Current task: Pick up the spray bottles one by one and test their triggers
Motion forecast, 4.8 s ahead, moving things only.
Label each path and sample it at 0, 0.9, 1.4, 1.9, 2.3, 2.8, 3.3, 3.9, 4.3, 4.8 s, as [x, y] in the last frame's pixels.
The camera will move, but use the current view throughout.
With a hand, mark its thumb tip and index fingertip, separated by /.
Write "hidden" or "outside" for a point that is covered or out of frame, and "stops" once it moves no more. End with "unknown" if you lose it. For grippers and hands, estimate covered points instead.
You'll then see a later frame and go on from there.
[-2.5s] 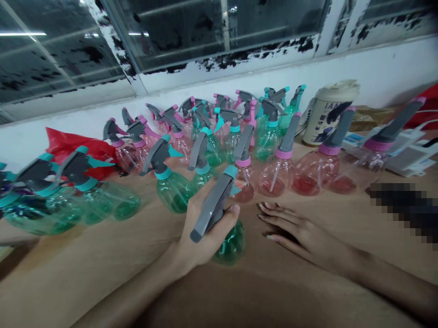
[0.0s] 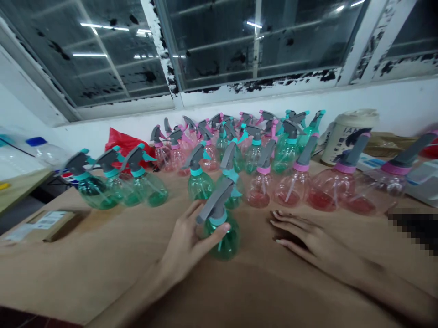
green spray bottle: [220, 227] [169, 192] [174, 184] [173, 179] stops
green spray bottle: [199, 179] [198, 186] [199, 185] [196, 192] [192, 239] [242, 244] [253, 221] stops
left hand: [224, 225]/[223, 215] [170, 187]/[166, 183] [175, 178]/[171, 176] [165, 197]/[158, 184] [189, 236]/[183, 201] [260, 222]/[262, 209] [262, 201]/[267, 197] [262, 199]/[264, 197] [263, 201]/[265, 197] [264, 199]/[266, 190]
right hand: [281, 242]/[271, 222] [186, 184]/[205, 167] [189, 185]/[205, 171] [184, 193]/[203, 181] [182, 247]/[198, 218] [224, 274]/[238, 224] [275, 244]/[265, 219] [276, 239]/[265, 222] stops

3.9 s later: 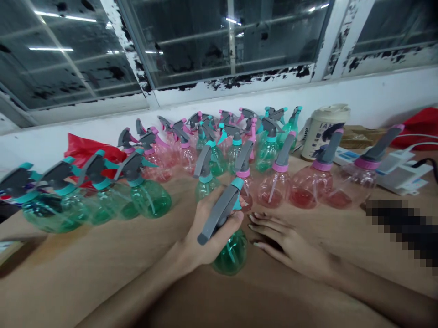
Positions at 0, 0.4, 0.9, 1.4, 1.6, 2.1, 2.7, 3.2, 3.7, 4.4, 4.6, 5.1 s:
left hand: [239, 211]/[241, 209] [241, 213]/[243, 209] [241, 211]/[244, 200] [237, 214]/[237, 214] [238, 215]/[239, 214] [238, 215]/[238, 215] [243, 214]/[250, 201] [239, 215]/[243, 212] [242, 213]/[240, 208] [242, 213]/[239, 207] [240, 212]/[240, 210] [244, 215]/[248, 206]

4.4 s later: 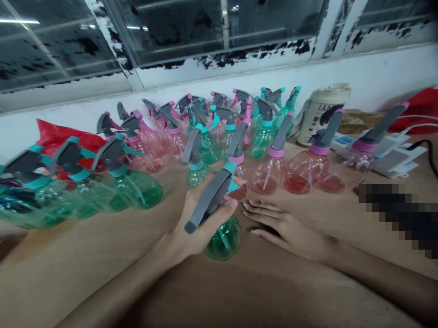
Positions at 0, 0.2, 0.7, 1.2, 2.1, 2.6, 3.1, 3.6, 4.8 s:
green spray bottle: [219, 224] [218, 225] [222, 227] [223, 228] [222, 232] [214, 231] [207, 248] [160, 228] [165, 183]
green spray bottle: [197, 173] [197, 173] [197, 173] [197, 173] [197, 173] [197, 173] [197, 173] [197, 173] [196, 182]
left hand: [233, 202]/[231, 196] [232, 201]/[231, 198] [235, 204]/[240, 194] [235, 204]/[234, 203] [235, 207]/[238, 193] [243, 232]/[229, 186] [215, 236]/[203, 202] [158, 217]/[156, 218] [164, 168]/[166, 166]
right hand: [256, 233]/[242, 215] [257, 233]/[242, 213] [257, 234]/[244, 216] [257, 234]/[245, 216] [257, 233]/[243, 215] [259, 235]/[250, 223] [256, 239]/[248, 240] [224, 221]/[223, 224] [187, 184]/[208, 173]

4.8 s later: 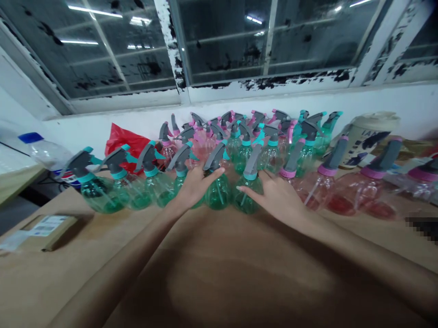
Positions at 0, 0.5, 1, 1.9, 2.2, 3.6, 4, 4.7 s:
green spray bottle: [249, 186] [254, 213] [308, 300] [317, 228] [320, 225] [316, 222] stops
left hand: [223, 170]/[220, 168] [216, 210]/[211, 190] [326, 279]/[308, 236] [313, 210]/[319, 202] [314, 210]/[321, 193] [310, 211]/[321, 193] [312, 210]/[322, 192] [311, 209]/[316, 201]
right hand: [242, 186]/[255, 179] [247, 218]/[259, 198] [286, 321]/[286, 265] [316, 235]/[307, 230] [314, 237]/[306, 232] [315, 237]/[307, 233] [316, 236]/[306, 230] [315, 236]/[304, 229]

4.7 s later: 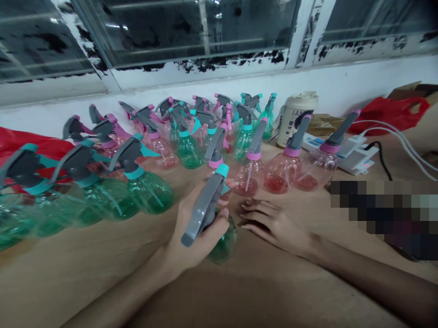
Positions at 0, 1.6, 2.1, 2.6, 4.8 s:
left hand: [223, 210]/[227, 199] [223, 207]/[227, 209] [222, 211]/[231, 199] unknown
right hand: [249, 228]/[242, 222] [248, 235]/[238, 218] [249, 236]/[238, 219] [247, 238]/[239, 217] [249, 235]/[235, 218]

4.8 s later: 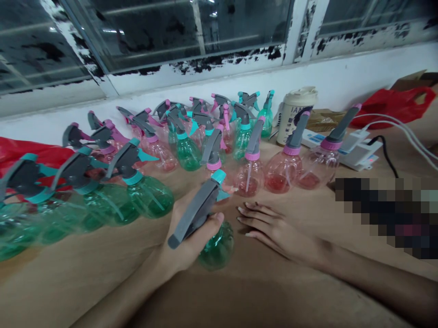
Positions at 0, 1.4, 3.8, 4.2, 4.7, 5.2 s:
green spray bottle: [211, 233] [212, 234] [213, 237] [210, 237] [198, 238] [177, 205]
pink spray bottle: [215, 169] [215, 169] [215, 169] [215, 169] [215, 169] [214, 180]
left hand: [223, 214]/[230, 193] [221, 216]/[231, 200] [227, 215]/[228, 198] [221, 231]/[205, 187] [196, 233]/[191, 215] [178, 198]/[174, 192]
right hand: [251, 236]/[236, 220] [253, 232]/[238, 220] [252, 238]/[238, 222] [251, 237]/[237, 221] [224, 187]/[233, 167] [203, 185]/[222, 167]

